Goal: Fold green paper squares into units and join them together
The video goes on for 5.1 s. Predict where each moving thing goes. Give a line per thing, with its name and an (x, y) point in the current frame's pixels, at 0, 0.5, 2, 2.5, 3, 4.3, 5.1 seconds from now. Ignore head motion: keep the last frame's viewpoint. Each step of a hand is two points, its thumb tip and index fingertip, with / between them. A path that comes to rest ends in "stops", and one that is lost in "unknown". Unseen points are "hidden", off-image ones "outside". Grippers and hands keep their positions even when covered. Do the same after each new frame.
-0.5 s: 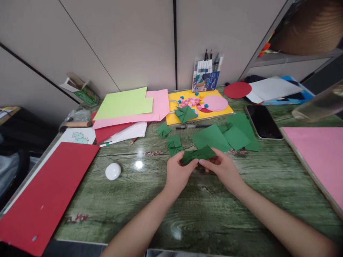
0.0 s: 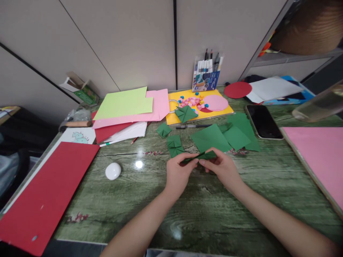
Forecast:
large folded green paper unit: (199, 157) (202, 164) (197, 151) (188, 148) stops
left hand: (198, 160)/(198, 156) (194, 163)/(202, 161) (197, 158)/(194, 154) (191, 154)/(188, 151) stops
right hand: (199, 160)/(204, 161) (202, 164)/(203, 161) (207, 163)/(212, 143) unknown

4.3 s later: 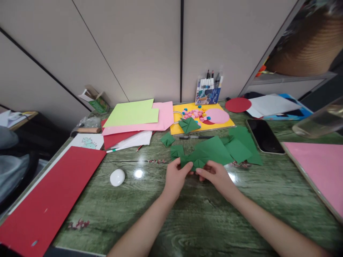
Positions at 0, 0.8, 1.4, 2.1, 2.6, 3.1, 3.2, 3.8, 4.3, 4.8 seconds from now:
right hand: (196, 169)/(202, 174) (198, 166)/(202, 173) (207, 160)/(207, 150) (200, 168)/(198, 160) (204, 165)/(202, 164) (205, 164)/(204, 164) (206, 164)/(204, 164) (205, 165)/(203, 164) (203, 167)/(200, 167) (201, 170)/(197, 168)

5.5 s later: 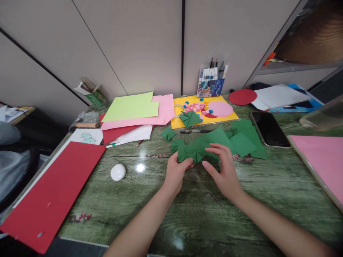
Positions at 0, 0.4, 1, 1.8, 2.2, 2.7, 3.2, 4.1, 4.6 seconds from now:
small folded green paper unit: (196, 157) hidden hidden (202, 158) (201, 158) (203, 157) (204, 156) (210, 153) (206, 156)
right hand: (205, 162)/(207, 152) (201, 161)/(206, 147) (201, 162)/(205, 148) (207, 156)/(209, 160) (206, 156)/(208, 161) (212, 154)/(214, 146) (211, 152)/(208, 149) (214, 150)/(214, 149) (212, 155)/(210, 154)

